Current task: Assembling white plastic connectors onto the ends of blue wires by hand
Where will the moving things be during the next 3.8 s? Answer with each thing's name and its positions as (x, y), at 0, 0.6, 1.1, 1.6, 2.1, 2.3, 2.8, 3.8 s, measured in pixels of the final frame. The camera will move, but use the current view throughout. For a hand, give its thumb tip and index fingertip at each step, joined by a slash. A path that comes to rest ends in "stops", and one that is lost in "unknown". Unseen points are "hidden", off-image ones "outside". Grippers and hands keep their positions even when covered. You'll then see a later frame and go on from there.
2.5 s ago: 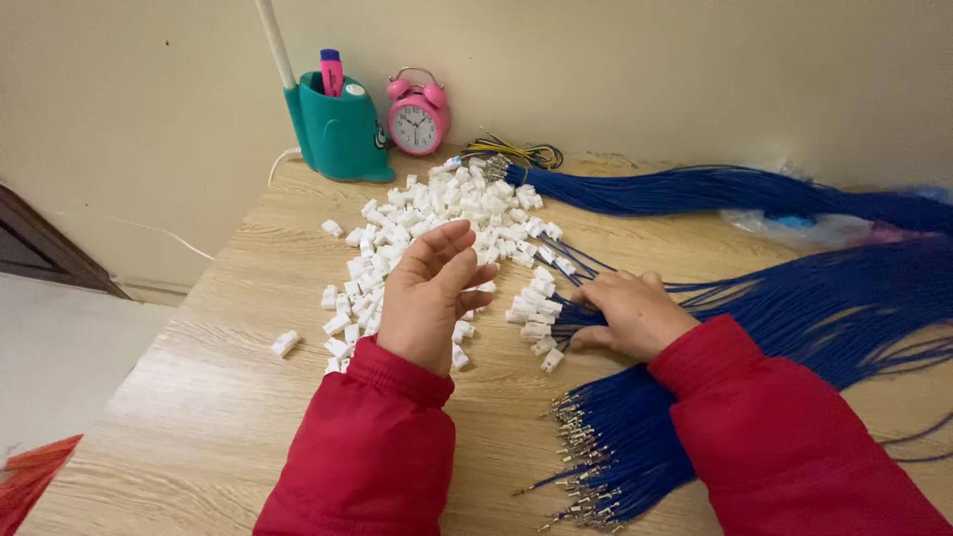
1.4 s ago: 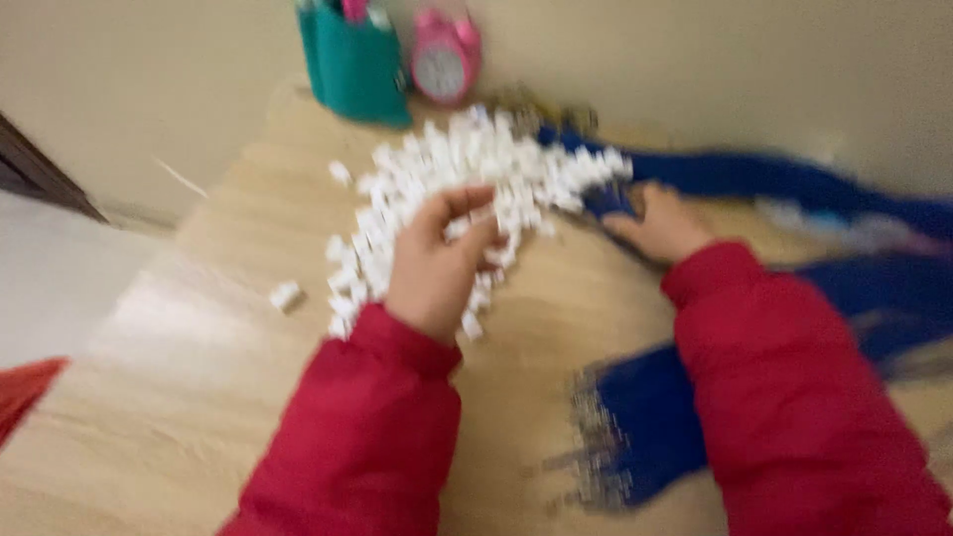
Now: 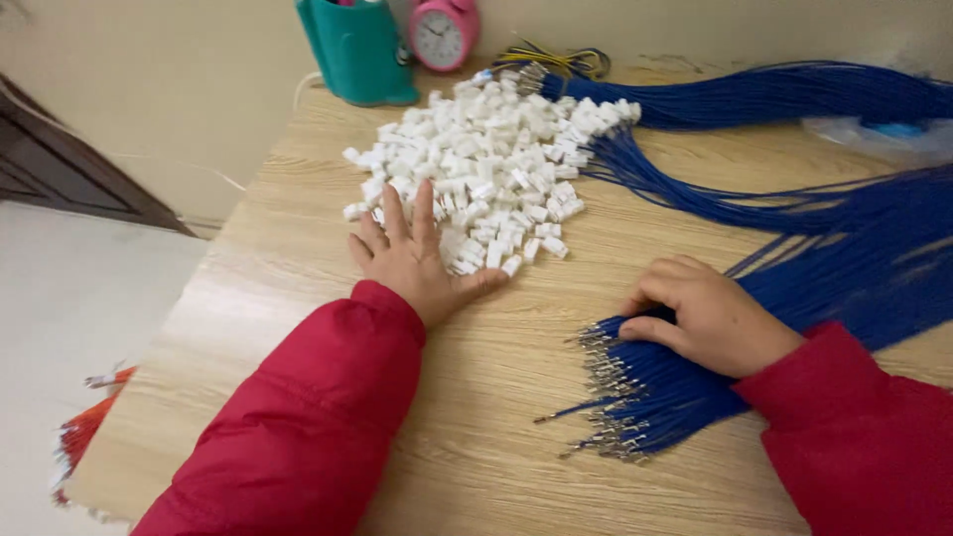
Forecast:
pile of white connectors: (469, 176) (466, 155) stops
white plastic connector: hidden hidden hidden (572, 208) (582, 210) (585, 213) (589, 215) (591, 222)
blue wire with metal terminal: hidden hidden (681, 226) (633, 210) (626, 217) stops
left hand: (505, 276)/(423, 180) (575, 222)/(571, 199) (599, 204)/(595, 201) (574, 215)/(575, 188) (570, 209)/(575, 198) (572, 213)/(575, 204) (577, 213)/(577, 208) (581, 224)/(581, 213)
right hand: (617, 336)/(627, 321) (626, 330)/(639, 319) (663, 219)/(661, 241) (642, 219)/(636, 222) (643, 224)/(639, 235) (643, 227)/(642, 234) (640, 232)/(639, 239) (635, 234)/(640, 239)

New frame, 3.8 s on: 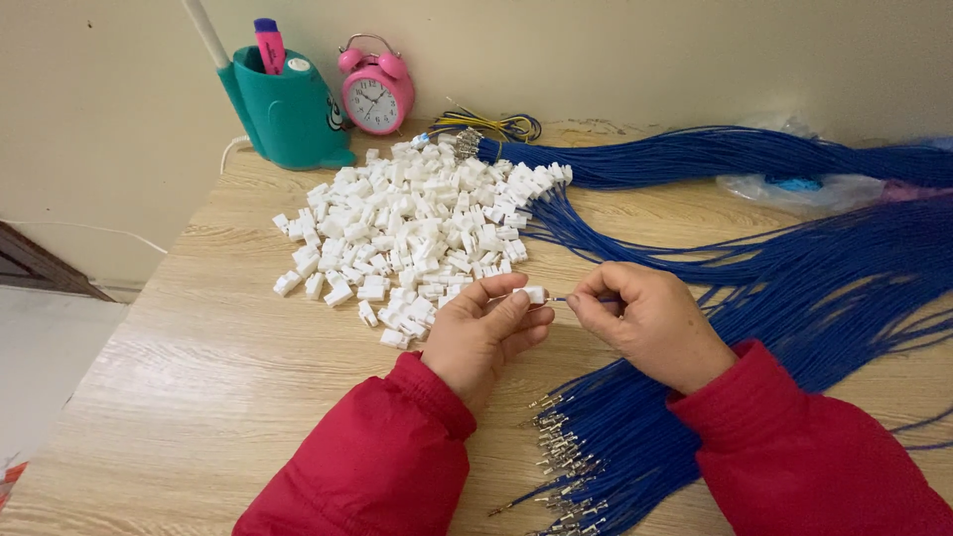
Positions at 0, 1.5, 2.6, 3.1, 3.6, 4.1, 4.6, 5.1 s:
white plastic connector: (533, 295) (583, 214) (532, 260) stops
blue wire with metal terminal: (566, 299) (609, 240) (565, 280) stops
white plastic connector: hidden hidden hidden hidden hidden (495, 333) (522, 295) (520, 300)
blue wire with metal terminal: hidden hidden (560, 386) (564, 340) (567, 305) (568, 301) stops
left hand: (524, 294)/(524, 281) (496, 277)/(507, 249) (505, 343)/(494, 302) (511, 271)/(508, 266) (490, 299)/(486, 283) (492, 344)/(493, 325) (529, 314)/(523, 284) (529, 317)/(524, 287)
right hand: (578, 304)/(582, 308) (614, 261)/(608, 241) (561, 387)/(576, 375) (565, 337)/(574, 345) (578, 304)/(573, 308) (581, 304)/(576, 301) (592, 299)/(596, 314) (592, 303)/(594, 317)

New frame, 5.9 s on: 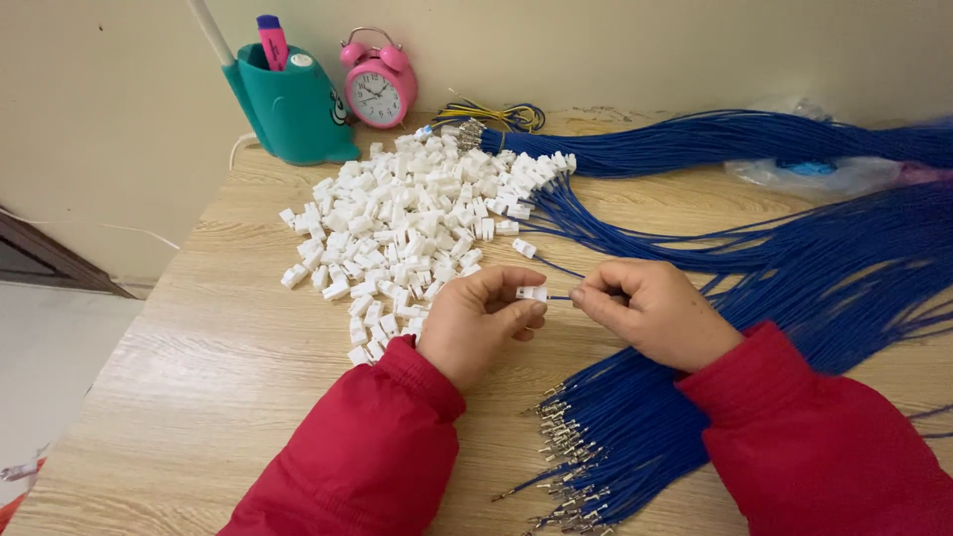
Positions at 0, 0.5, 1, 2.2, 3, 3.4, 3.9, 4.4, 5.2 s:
white plastic connector: (532, 295) (530, 294) (556, 229) (516, 249) stops
blue wire with metal terminal: (567, 298) (564, 299) (583, 248) (555, 265) stops
blue wire with metal terminal: hidden hidden hidden (574, 385) (574, 283) (568, 291) (576, 287) (581, 283) (574, 295)
blue wire with metal terminal: hidden hidden hidden hidden (568, 276) (580, 274) (594, 273) (607, 268) (594, 281)
left hand: (543, 310)/(542, 282) (547, 307)/(544, 284) (462, 261)/(461, 223) (503, 309)/(499, 301) (533, 300)/(541, 268) (548, 296)/(550, 291) (539, 298)/(545, 282) (537, 306)/(538, 269) (545, 311)/(548, 274)
right hand: (580, 298)/(585, 309) (573, 293)/(577, 310) (599, 271)/(588, 254) (570, 383)/(587, 370) (583, 288)/(585, 299) (576, 296)/(570, 298) (583, 289)/(581, 289) (588, 280)/(591, 291) (586, 296)/(591, 309)

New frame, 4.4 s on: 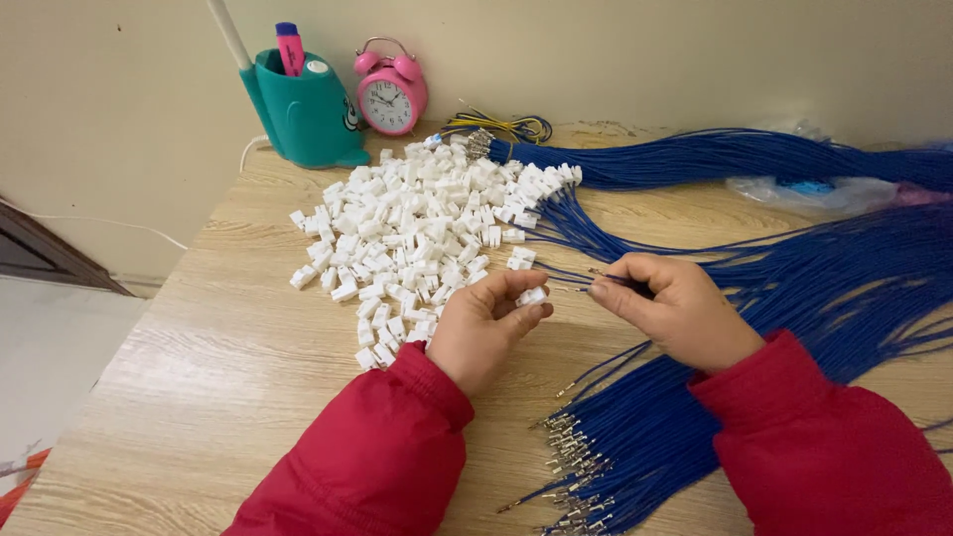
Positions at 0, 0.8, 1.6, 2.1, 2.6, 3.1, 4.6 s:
white plastic connector: (532, 298) (539, 301) (540, 307) (544, 305) (543, 310) (543, 278) hidden
blue wire with metal terminal: (587, 290) (580, 303) (572, 309) (573, 311) (568, 314) (575, 285) hidden
blue wire with metal terminal: (612, 277) (599, 290) (589, 303) (593, 303) (576, 287) (562, 274) (582, 296)
left hand: (542, 313)/(544, 276) (550, 317)/(554, 281) (549, 319)/(557, 290) (544, 314)/(555, 287) (543, 315)/(548, 293) (503, 284)/(511, 248) (551, 318)/(538, 290)
right hand: (594, 288)/(596, 299) (591, 304)/(595, 316) (581, 311)/(583, 320) (585, 311)/(583, 316) (577, 317)/(572, 317) (585, 286)/(575, 281) (590, 293)/(590, 307)

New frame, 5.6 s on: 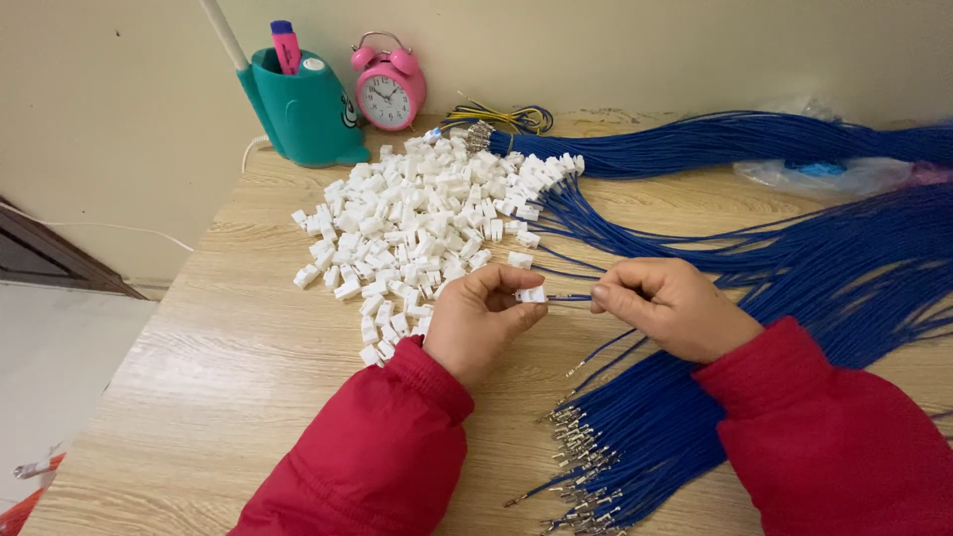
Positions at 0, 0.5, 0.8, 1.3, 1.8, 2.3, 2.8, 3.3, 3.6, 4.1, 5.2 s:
white plastic connector: hidden hidden hidden hidden hidden hidden (459, 351) (455, 350) (465, 349) (535, 269) (543, 277)
blue wire with metal terminal: (596, 353) (596, 353) (596, 353) (596, 353) (596, 353) (596, 353) (596, 353) (580, 335) (580, 297) (603, 261) (596, 284)
left hand: (547, 311)/(540, 282) (548, 316)/(545, 287) (549, 316)/(546, 285) (554, 319)/(550, 287) (559, 322)/(554, 290) (562, 312)/(558, 276) (481, 292)/(483, 279) (463, 368)/(471, 336) (461, 358)/(471, 348) (534, 263)/(542, 241) (531, 269)/(531, 275)
right hand: (595, 288)/(597, 310) (592, 290)/(594, 314) (592, 293)/(594, 316) (584, 295)/(588, 311) (586, 305)/(588, 316) (580, 298)/(579, 310) (595, 331)/(596, 319) (586, 331)/(599, 333) (596, 301)/(593, 297) (612, 265)/(604, 268) (605, 279)/(605, 295)

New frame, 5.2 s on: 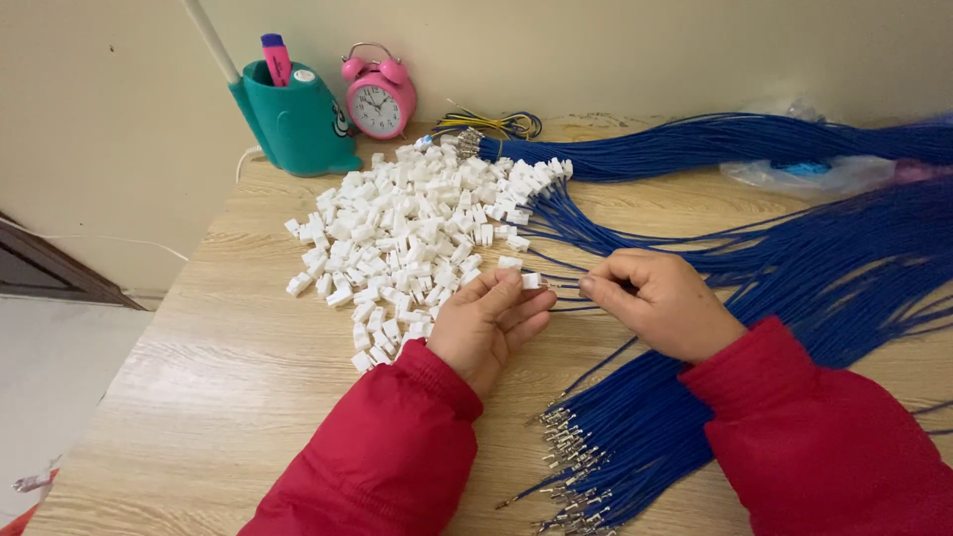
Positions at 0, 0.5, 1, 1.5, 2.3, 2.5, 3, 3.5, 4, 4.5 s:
white plastic connector: (530, 280) (536, 281) (538, 286) (546, 292) (550, 292) (550, 292) (514, 294) (514, 294) (514, 294) hidden
blue wire with metal terminal: (575, 286) (577, 289) (575, 294) (571, 299) (569, 296) (570, 296) (555, 298) stops
white plastic connector: hidden hidden hidden hidden hidden hidden hidden (458, 303) (485, 291) (516, 284)
blue wire with metal terminal: hidden hidden hidden hidden hidden hidden (576, 385) (560, 329) (565, 295) (576, 274)
left hand: (518, 272)/(518, 278) (526, 276)/(521, 278) (530, 279)/(523, 281) (538, 287)/(538, 279) (541, 289)/(541, 282) (544, 289)/(542, 283) (487, 255)/(481, 239) (458, 306)/(457, 293) (497, 296)/(492, 284) (522, 286)/(527, 276)
right hand: (590, 281)/(590, 297) (589, 286)/(594, 302) (584, 288)/(594, 303) (578, 297)/(586, 311) (574, 292)/(576, 302) (566, 295)/(566, 302) (578, 384)/(585, 363) (570, 330)/(580, 335) (576, 296)/(572, 300) (591, 275)/(582, 283)

